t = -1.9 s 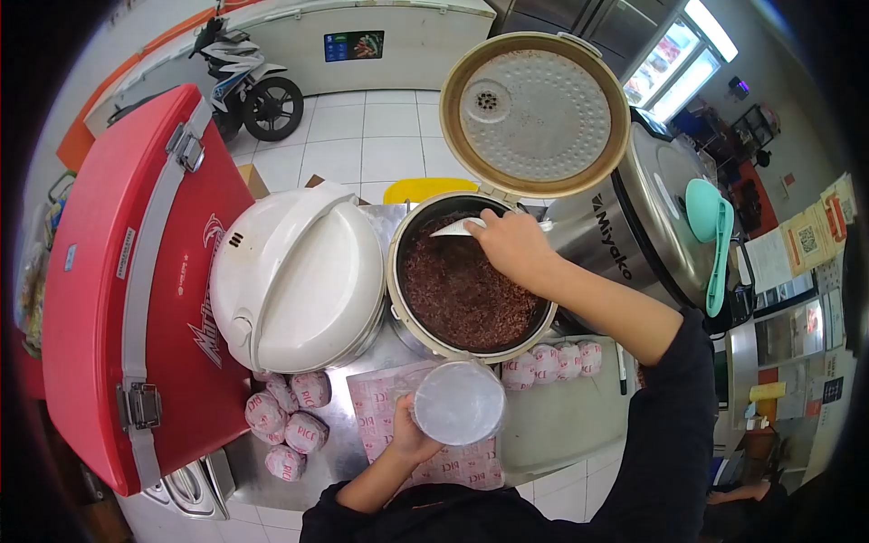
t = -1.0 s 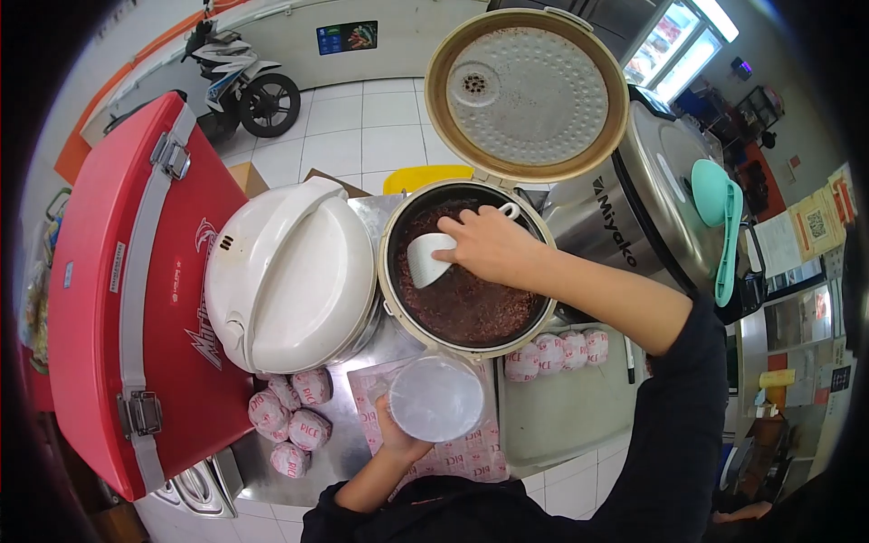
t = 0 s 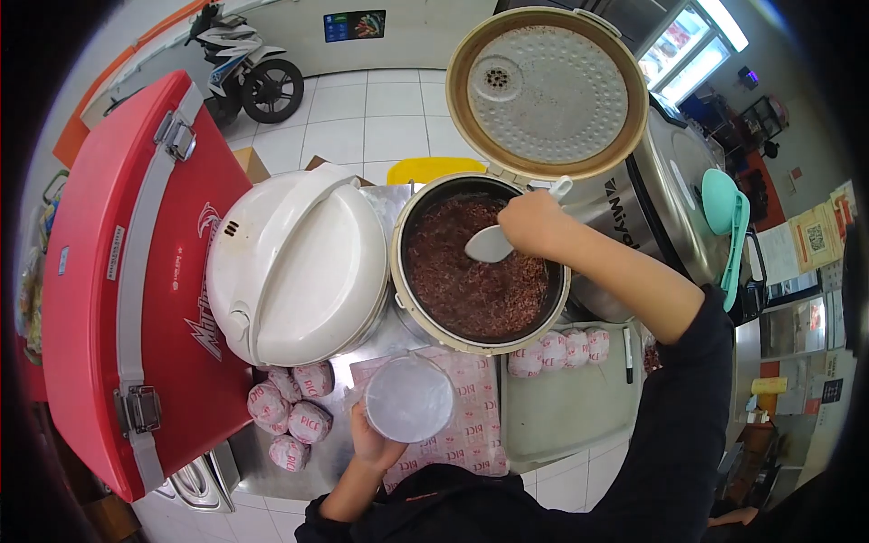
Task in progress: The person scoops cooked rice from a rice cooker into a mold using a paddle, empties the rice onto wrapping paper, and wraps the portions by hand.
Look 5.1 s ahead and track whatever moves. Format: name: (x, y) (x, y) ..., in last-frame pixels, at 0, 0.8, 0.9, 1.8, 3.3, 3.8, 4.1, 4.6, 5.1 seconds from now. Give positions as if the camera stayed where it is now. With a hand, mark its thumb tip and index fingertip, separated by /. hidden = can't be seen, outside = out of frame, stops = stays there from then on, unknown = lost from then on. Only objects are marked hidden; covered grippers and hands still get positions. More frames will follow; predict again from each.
white rice paddle: (502, 238) (506, 257) (531, 226) (567, 218) (482, 278) (474, 273) (496, 262) (518, 249) (511, 278)
plastic-covered round rice mold: (409, 398) (411, 352) (434, 311) (408, 377) (409, 382) (420, 366) (411, 369) (498, 260) (498, 277)
portion of red rice: hidden (485, 276) (503, 244) (408, 380) (406, 383) (418, 367) (408, 372) hidden hidden
left hand: (359, 394)/(397, 369) (347, 359)/(371, 327) (385, 324)/(384, 298) (345, 364)/(394, 342) (351, 367)/(400, 348) (366, 348)/(413, 332) (349, 371)/(395, 338) (472, 237)/(510, 228) (441, 239)/(494, 224)
right hand: (518, 239)/(520, 236) (515, 263)/(500, 254) (544, 232)/(533, 226) (525, 240)/(530, 244) (498, 272)/(501, 271) (481, 289)/(467, 274) (504, 278)/(491, 263) (572, 310)/(553, 257) (544, 315)/(562, 302)

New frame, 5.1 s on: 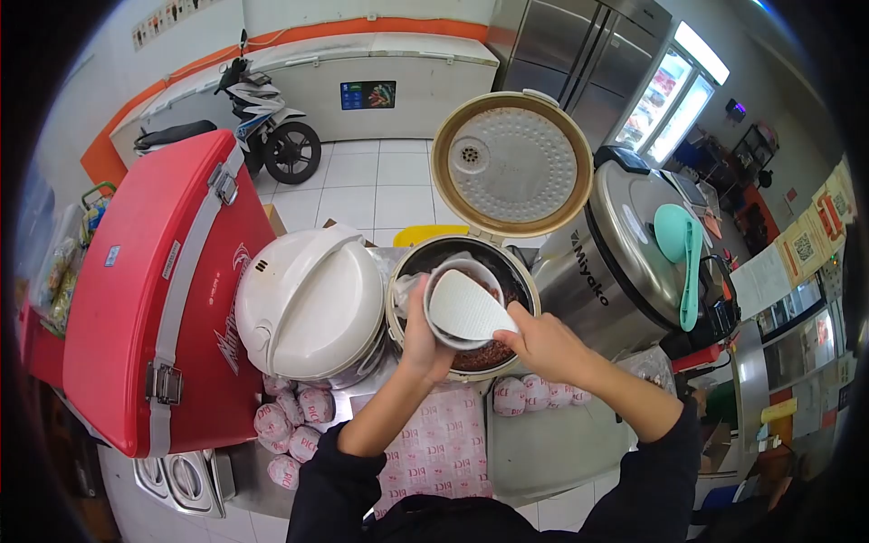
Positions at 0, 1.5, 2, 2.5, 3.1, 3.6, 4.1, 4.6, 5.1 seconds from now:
white rice paddle: (475, 310) (484, 309) (469, 329) (450, 363) (489, 281) stops
plastic-covered round rice mold: (460, 304) (447, 318) (438, 328) (411, 365) (441, 459) (427, 457) (479, 322) (439, 306) (439, 306)
pink printed wrapping paper sheet: (432, 443) (432, 443) (432, 443) (432, 443) (432, 443) (432, 443) (432, 443) (422, 458) (420, 457)
portion of red rice: hidden (432, 319) (412, 341) (387, 397) hidden hidden (423, 476) stops
left hand: (416, 275)/(457, 266) (393, 306)/(438, 290) (384, 315)/(429, 305) (354, 376)/(394, 354) (430, 482)/(440, 457) (416, 494)/(386, 447) (407, 513)/(405, 505) (413, 519)/(406, 503) (388, 502)/(386, 494)
right hand: (498, 333)/(516, 326) (509, 333)/(524, 329) (486, 366)/(511, 350) (465, 411)/(484, 395) (452, 425)/(457, 412) (419, 497)/(430, 500) (498, 396)/(488, 402) (464, 498)/(469, 489) (470, 503)/(471, 495)

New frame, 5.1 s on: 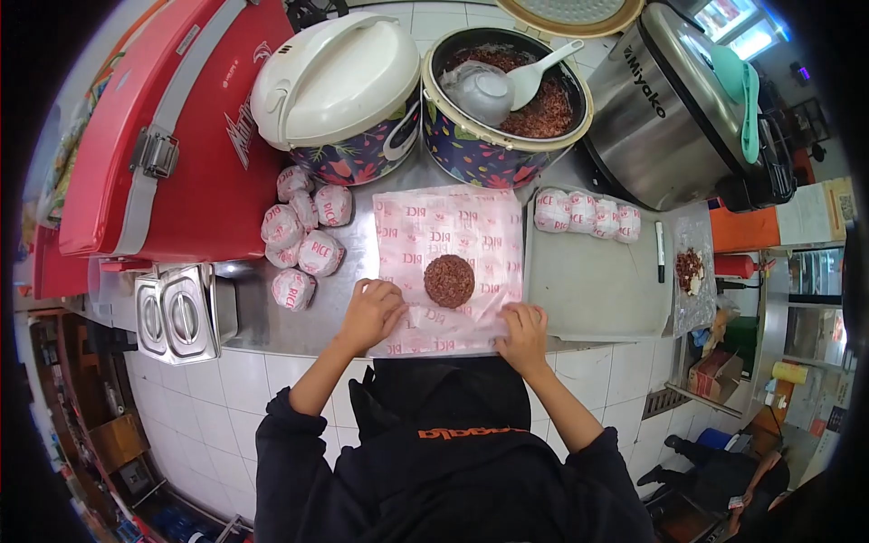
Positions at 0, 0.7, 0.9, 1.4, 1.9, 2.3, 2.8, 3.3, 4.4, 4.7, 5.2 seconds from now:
pink printed wrapping paper sheet: (448, 269) (444, 274) (444, 274) (444, 269) (442, 266) (446, 264) (443, 294) (450, 302) (438, 290) (435, 294) (458, 278)
left hand: (405, 319)/(404, 307) (374, 288)/(376, 297) (373, 276)/(378, 288) (372, 278)/(374, 290) (435, 332)/(438, 305) (440, 330)/(442, 300) (440, 318)/(455, 298) (438, 321)/(446, 308) (409, 289)/(412, 274) (413, 300)/(417, 289) (446, 282)/(439, 273)
right hand: (501, 329)/(504, 316) (498, 332)/(501, 332) (502, 307)/(504, 313) (501, 307)/(502, 311) (476, 242)/(487, 223) (461, 235)/(464, 220) (448, 321)/(450, 319) (455, 332)/(459, 330) (463, 296)/(472, 285) (465, 309)/(463, 296) (475, 260)/(482, 265)

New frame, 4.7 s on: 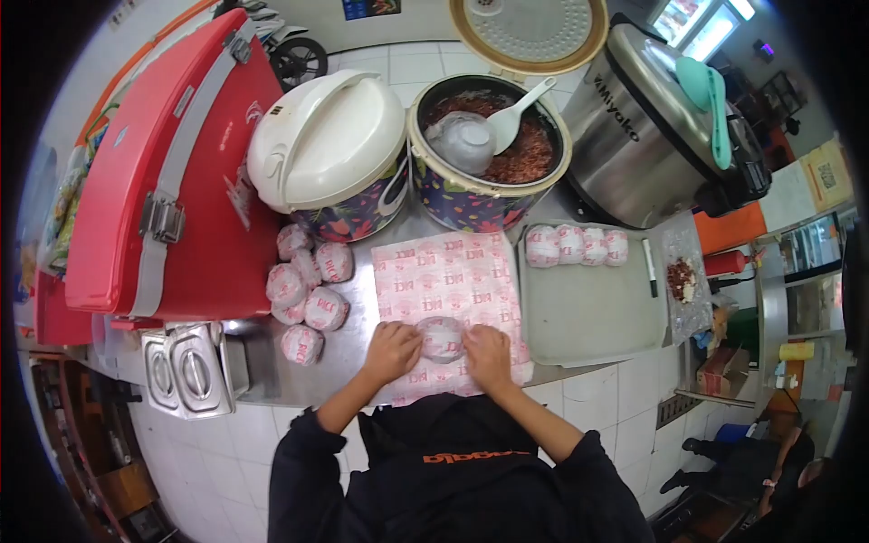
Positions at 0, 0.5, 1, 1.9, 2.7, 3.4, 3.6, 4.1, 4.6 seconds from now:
white rice paddle: (513, 115) (513, 115) (513, 115) (513, 115) (513, 115) (505, 109) (502, 107) (496, 103) (471, 101)
plastic-covered round rice mold: (464, 143) (464, 143) (464, 143) (464, 143) (464, 143) (481, 114) (475, 147) (469, 308) (447, 273)
pink printed wrapping paper sheet: (440, 339) (462, 321) (457, 318) (602, 270) hidden hidden hidden (633, 238) (633, 238)
left hand: (419, 347)/(422, 336) (449, 328)/(442, 319) (449, 315)/(449, 306) (595, 298)/(598, 241) (495, 305)/(477, 269) (435, 157)/(409, 89) (479, 134)/(471, 83) (425, 276)/(463, 268) (407, 244)/(442, 233)
right hand: (470, 351)/(466, 338) (475, 304)/(482, 308) (463, 334)/(455, 321) (623, 259)/(626, 244) (642, 209)/(645, 218) (506, 67)/(496, 73) (458, 57)/(443, 61) (514, 101)/(516, 101) (489, 107)/(481, 95)

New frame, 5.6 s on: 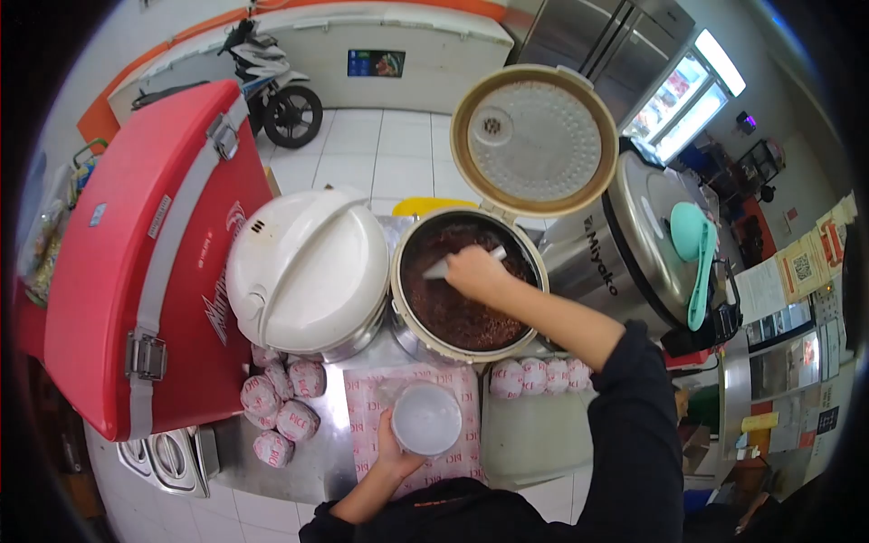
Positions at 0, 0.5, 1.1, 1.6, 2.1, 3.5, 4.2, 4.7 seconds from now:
white rice paddle: (445, 267) (496, 255) (458, 282) (459, 267) (492, 256) (492, 277) (485, 268) (524, 243)
plastic-covered round rice mold: (426, 419) (407, 414) (418, 421) (408, 415) (403, 416) (405, 418) (418, 330) (474, 271)
portion of red rice: hidden hidden hidden hidden hidden hidden (467, 281) (481, 271)
left hand: (391, 405)/(424, 392) (371, 405)/(403, 391) (381, 412)/(413, 397) (371, 408)/(402, 393) (363, 405)/(395, 392) (361, 409)/(394, 396) (402, 341)/(420, 333) (428, 250)/(467, 239)
right hand: (460, 279)/(463, 278) (501, 269)/(507, 249) (471, 291)/(462, 279) (475, 278)/(454, 263) (504, 262)/(508, 257) (502, 276)/(506, 274) (499, 271)/(491, 267) (585, 274)/(566, 248)

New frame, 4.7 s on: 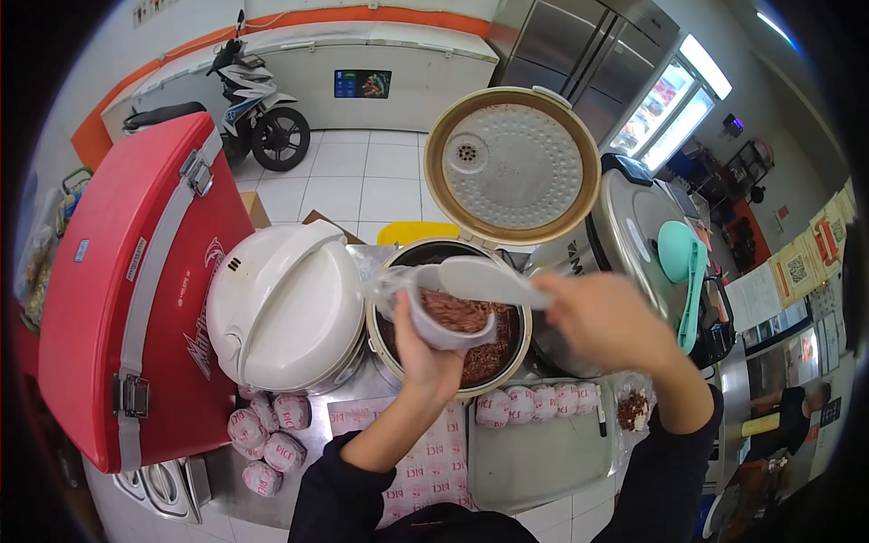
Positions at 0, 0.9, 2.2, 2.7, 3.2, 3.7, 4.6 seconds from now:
white rice paddle: (494, 284) (460, 293) (475, 311) (462, 333) (483, 329) (459, 315) (465, 340)
plastic-covered round rice mold: (449, 308) (377, 411) (441, 317) (443, 328) (374, 319) (363, 331) (449, 341)
portion of red rice: (454, 311) (379, 411) (452, 302) (414, 309) (374, 317) (365, 329) (443, 367)
left hand: (396, 293)/(439, 277) (330, 398)/(371, 380) (416, 304)/(446, 288) (400, 303)/(446, 289) (322, 307)/(361, 282) (307, 320)/(349, 294) (406, 318)/(449, 301)
right hand: (560, 314)/(540, 287) (470, 297)/(472, 288) (523, 370)/(509, 327) (492, 359)/(508, 346) (499, 334)/(507, 326) (480, 323)/(469, 316) (493, 369)/(516, 362)

